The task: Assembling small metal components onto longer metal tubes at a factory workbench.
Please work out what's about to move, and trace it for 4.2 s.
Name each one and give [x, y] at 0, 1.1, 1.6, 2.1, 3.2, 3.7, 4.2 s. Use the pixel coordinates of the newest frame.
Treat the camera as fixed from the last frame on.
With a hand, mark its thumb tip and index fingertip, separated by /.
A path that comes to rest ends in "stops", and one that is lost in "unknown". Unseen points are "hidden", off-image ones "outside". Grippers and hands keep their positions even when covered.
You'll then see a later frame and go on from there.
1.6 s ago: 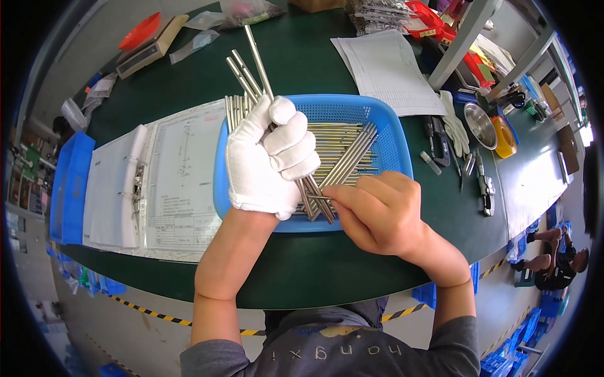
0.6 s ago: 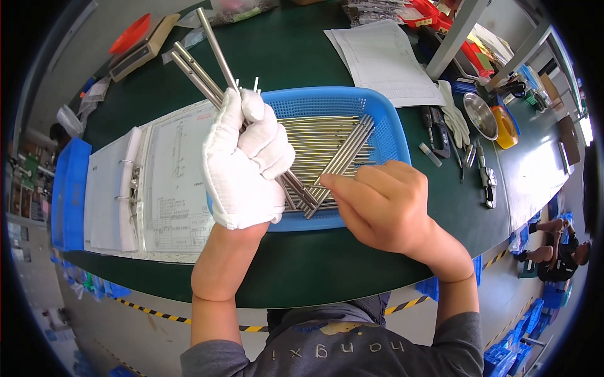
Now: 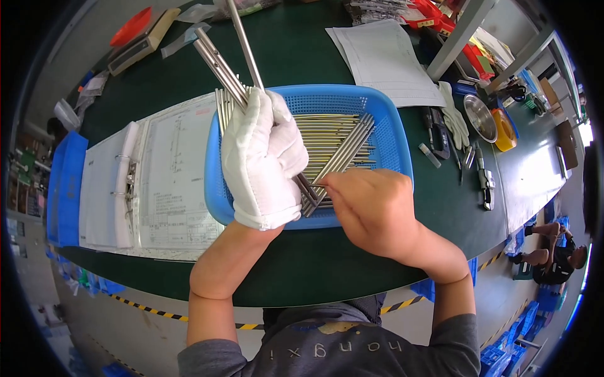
bunch of long steel tubes: [255, 121] [252, 130] [258, 126] [269, 121] hidden hidden hidden
single long steel tube: [262, 94] [253, 110] [258, 104] [272, 108] hidden [312, 121] [332, 249]
small thin metal pin: [318, 185] [319, 206] [329, 194] [333, 182] hidden hidden [407, 214]
left hand: [251, 90]/[278, 117] [232, 88]/[247, 104] [245, 85]/[262, 103] [258, 86]/[277, 101] [325, 144]/[308, 141] [321, 112]/[315, 119] [342, 256]/[342, 255]
right hand: [335, 191]/[333, 185] [339, 212]/[325, 197] [332, 198]/[335, 187] [341, 181]/[342, 179] [362, 111]/[366, 114] [376, 100]/[373, 97] [428, 216]/[420, 204]

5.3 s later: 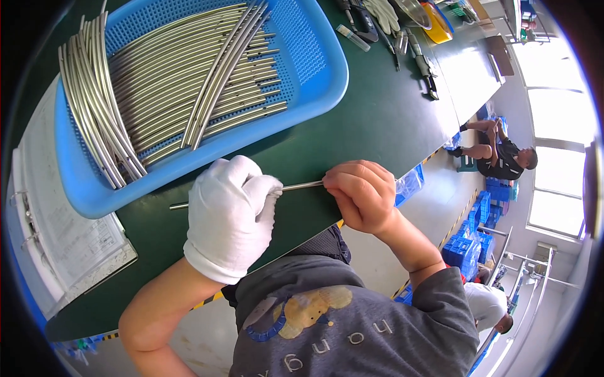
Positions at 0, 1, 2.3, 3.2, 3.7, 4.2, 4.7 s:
single long steel tube: [269, 190] [223, 197] [216, 210] [223, 198] [219, 200] [221, 201] [230, 216]
small thin metal pin: [325, 181] hidden hidden [220, 199] [218, 209] [230, 199] [239, 232]
left hand: [271, 190]/[273, 188] [188, 206]/[187, 203] [204, 216]/[195, 218] [202, 210]/[203, 210] [201, 210]/[204, 205] [203, 208]/[203, 208] [207, 221]/[207, 221]
right hand: [334, 184]/[333, 180] [316, 176]/[312, 174] [238, 209]/[228, 204] [237, 202]/[231, 196] [230, 207]/[225, 204] [246, 195]/[243, 192] [251, 234]/[248, 227]

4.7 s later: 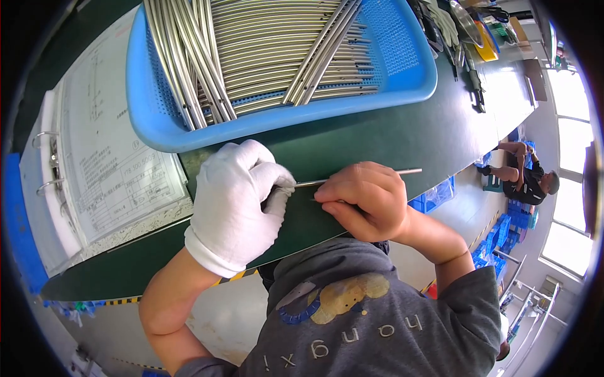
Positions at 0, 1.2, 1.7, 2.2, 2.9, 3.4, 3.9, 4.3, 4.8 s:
single long steel tube: [307, 184] [300, 195] [300, 194] [360, 189] [368, 191] [370, 187] [367, 184] [350, 183] hidden
small thin metal pin: [315, 200] [301, 196] [355, 184] [399, 173] [406, 179] [411, 183] [416, 170] [420, 160] [424, 149]
left hand: [279, 187]/[283, 185] [284, 196]/[283, 196] [278, 198]/[282, 198] [278, 197]/[279, 188] [356, 192]/[369, 191] [362, 191]/[368, 189] [365, 181]/[360, 188] [367, 186]/[365, 188] [343, 143]/[340, 137]
right hand: [325, 204]/[327, 195] [313, 200]/[313, 193] [306, 207]/[302, 197] [400, 177]/[402, 173] [404, 193]/[409, 189] [419, 185]/[421, 180] [408, 188]/[413, 183] [408, 186]/[411, 180] [439, 145]/[433, 141]

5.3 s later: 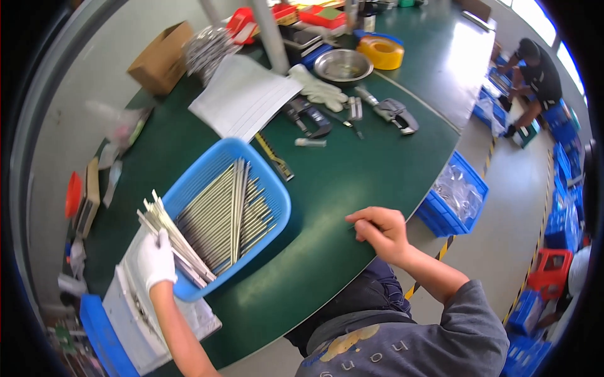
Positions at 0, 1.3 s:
small thin metal pin: [351, 226] [333, 201]
left hand: [161, 230]/[161, 240] [347, 255]/[342, 225]
right hand: [359, 223]/[351, 221] [339, 228]/[339, 219]

